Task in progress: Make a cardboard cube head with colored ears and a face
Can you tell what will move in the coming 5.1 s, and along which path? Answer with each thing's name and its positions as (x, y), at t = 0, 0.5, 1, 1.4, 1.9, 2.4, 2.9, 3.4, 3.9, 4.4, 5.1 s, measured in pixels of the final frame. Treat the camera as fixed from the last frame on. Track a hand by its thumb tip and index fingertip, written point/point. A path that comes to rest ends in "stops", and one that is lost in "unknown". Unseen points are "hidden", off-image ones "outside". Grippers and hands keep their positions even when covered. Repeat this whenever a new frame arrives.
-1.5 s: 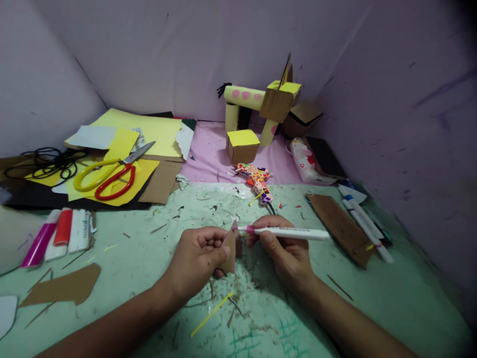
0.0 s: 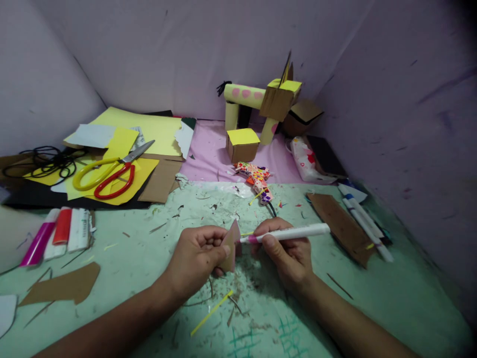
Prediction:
pink-edged cardboard triangle ear: (230, 249) (229, 248) (237, 246) (241, 235) (237, 236) (236, 228) (237, 228) (236, 228) (234, 233) (237, 228) (235, 235)
white marker with pink band: (286, 234) (295, 233) (274, 231) (280, 217) (281, 219) (286, 251) (276, 256) (277, 254) (284, 243) (278, 254) (290, 234)
left hand: (236, 249)/(237, 246) (236, 248)/(237, 246) (241, 257)/(242, 254) (236, 255)/(237, 257) (235, 249)/(231, 260) (234, 247)/(230, 259) (235, 246)/(227, 259) (237, 245)/(229, 263) (236, 247)/(228, 265) (235, 246)/(230, 264) (235, 247)/(234, 261)
right hand: (262, 235)/(254, 237) (266, 229)/(260, 224) (245, 233)/(251, 216) (255, 217)/(261, 204) (256, 211)/(260, 200) (254, 245)/(245, 246) (248, 249)/(235, 246) (246, 248)/(235, 245) (254, 233)/(245, 231) (248, 248)/(236, 246) (260, 223)/(252, 223)

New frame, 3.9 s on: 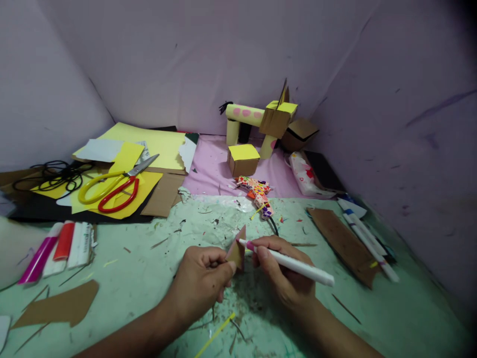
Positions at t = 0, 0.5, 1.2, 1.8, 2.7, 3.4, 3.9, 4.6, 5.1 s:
white marker with pink band: (287, 262) (281, 274) (292, 253) (294, 245) (299, 241) (296, 243) (292, 250) (288, 266) (295, 252)
right hand: (257, 250)/(248, 249) (251, 267)/(239, 265) (262, 240)/(254, 240) (267, 232)/(261, 232) (278, 227)/(267, 230) (272, 231)/(263, 232) (266, 238)/(258, 244) (259, 257)/(251, 268) (267, 242)/(258, 244)

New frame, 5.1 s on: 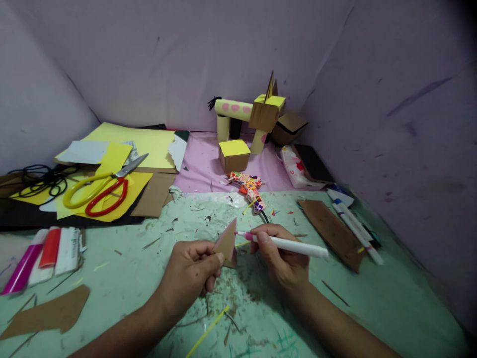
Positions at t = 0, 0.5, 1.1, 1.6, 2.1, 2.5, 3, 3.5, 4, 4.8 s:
pink-edged cardboard triangle ear: (227, 243) (226, 241) (226, 241) (225, 242) (225, 241) (225, 240) (216, 225) (216, 228) (208, 231) (190, 224)
white marker with pink band: (284, 244) (279, 251) (278, 259) (276, 258) (275, 258) (278, 251) (282, 237) (269, 240) (273, 239) (303, 227)
left hand: (225, 254)/(221, 274) (226, 254)/(226, 268) (225, 253)/(221, 273) (225, 253)/(219, 274) (225, 251)/(219, 272) (225, 254)/(220, 271) (221, 242)/(213, 262) (221, 244)/(215, 263) (211, 241)/(209, 250) (219, 273)/(215, 290)
right hand: (257, 235)/(249, 238) (252, 244)/(246, 254) (250, 253)/(243, 265) (250, 253)/(242, 265) (249, 255)/(243, 267) (252, 244)/(245, 256) (254, 229)/(255, 215) (241, 239)/(245, 220) (256, 234)/(254, 215) (278, 215)/(279, 202)

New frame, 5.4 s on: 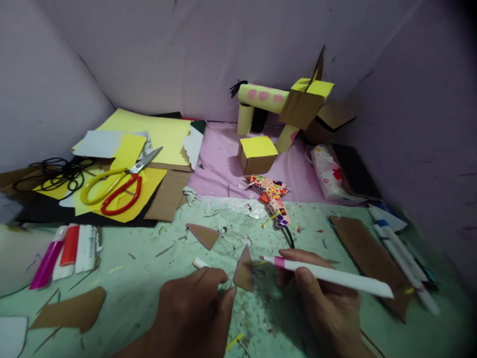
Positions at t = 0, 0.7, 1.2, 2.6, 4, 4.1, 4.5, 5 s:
pink-edged cardboard triangle ear: (204, 236) (205, 237) (206, 243) (242, 285) (245, 285) (245, 283) (244, 283) (242, 281)
white marker with pink band: (326, 274) (327, 276) (328, 276) (315, 280) (310, 287) (310, 286) (314, 283) (302, 291)
left hand: (223, 284)/(223, 287) (190, 233)/(191, 227) (194, 243)/(198, 241) (244, 292)/(246, 290) (249, 302)/(251, 300) (249, 299)/(250, 299) (245, 293)/(246, 293) (245, 295)/(245, 293)
right hand: (294, 264)/(282, 254) (290, 263)/(279, 252) (289, 263)/(278, 250) (284, 259)/(274, 242) (283, 272)/(271, 284) (283, 272)/(270, 290) (290, 270)/(274, 282) (276, 282)/(271, 310)

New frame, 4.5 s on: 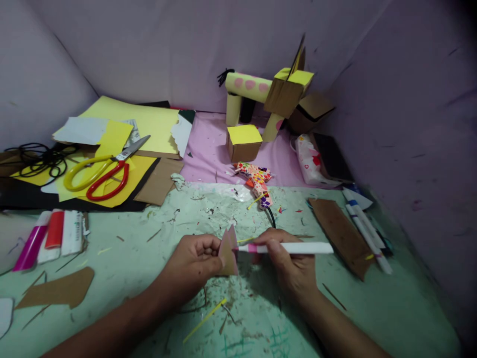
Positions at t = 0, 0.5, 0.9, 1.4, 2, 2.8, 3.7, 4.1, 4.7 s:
pink-edged cardboard triangle ear: (227, 255) (225, 253) (225, 254) (209, 246) stops
white marker with pink band: (286, 248) (276, 256) (279, 250) (304, 233) (278, 246) (297, 226) (304, 249) (305, 238) (275, 262)
left hand: (228, 262)/(229, 263) (228, 264)/(228, 263) (230, 260)/(228, 262) (210, 250)/(206, 255) (213, 249)/(211, 254) (216, 250)/(218, 241) (178, 229)/(178, 218) (174, 244)/(187, 242) unknown
right hand: (266, 239)/(253, 251) (254, 249)/(250, 275) (256, 243)/(249, 262) (289, 219)/(271, 224) (258, 235)/(253, 223) (279, 219)/(265, 220) (280, 237)/(270, 217) (293, 228)/(270, 224) (257, 260)/(245, 254)

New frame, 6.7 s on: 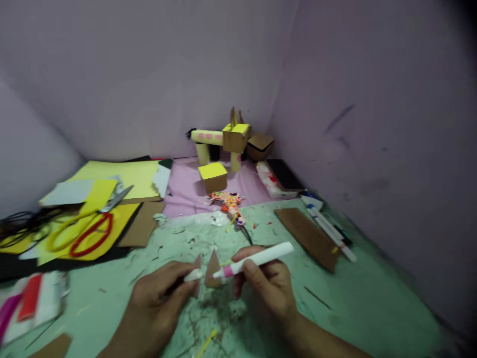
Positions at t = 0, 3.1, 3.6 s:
white marker with pink band: (255, 260) (315, 232) (315, 232)
right hand: (239, 265)/(226, 264) (257, 342)/(272, 338) (206, 277)/(215, 292)

